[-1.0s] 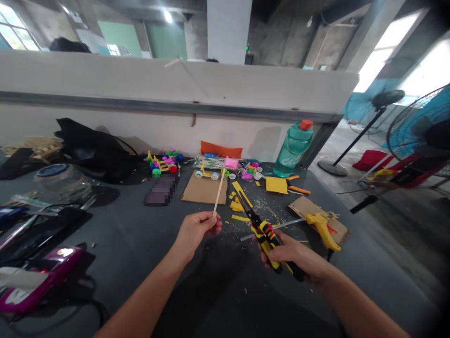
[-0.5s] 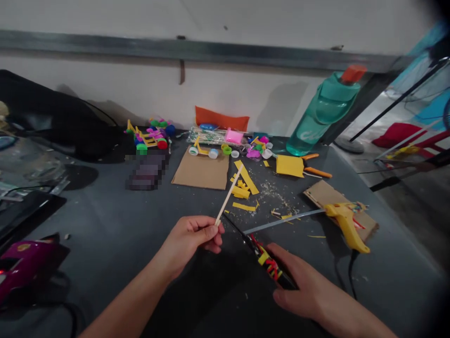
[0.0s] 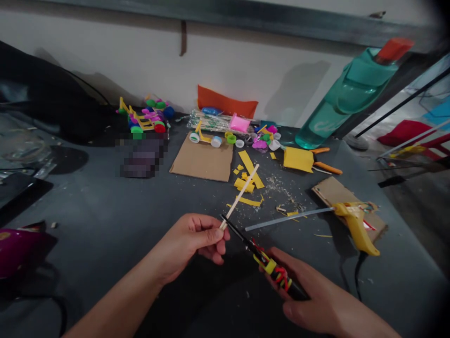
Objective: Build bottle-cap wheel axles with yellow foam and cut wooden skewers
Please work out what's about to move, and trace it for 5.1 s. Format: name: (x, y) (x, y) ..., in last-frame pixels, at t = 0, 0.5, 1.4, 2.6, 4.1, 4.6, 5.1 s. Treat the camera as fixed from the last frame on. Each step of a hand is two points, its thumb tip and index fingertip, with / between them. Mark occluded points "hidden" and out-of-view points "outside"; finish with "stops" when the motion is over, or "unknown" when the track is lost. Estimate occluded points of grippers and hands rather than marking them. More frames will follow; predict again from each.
long wooden skewer: (240, 196) (244, 200) (249, 195) (245, 202) (252, 194) (255, 195) (256, 195)
yellow and black cutting pliers: (269, 265) (268, 267) (263, 264) (263, 263) (257, 252) stops
left hand: (227, 231)/(228, 240) (227, 235)/(227, 241) (223, 220)/(226, 231) (220, 226)/(222, 230) (221, 219)/(222, 227) (221, 217)/(223, 229) (221, 224)/(227, 226)
right hand: (291, 314)/(256, 250) (290, 317)/(254, 251) (276, 313)/(248, 254) (271, 309)/(249, 264) (258, 294)/(244, 255) (261, 294)/(245, 251) (262, 298)/(247, 260)

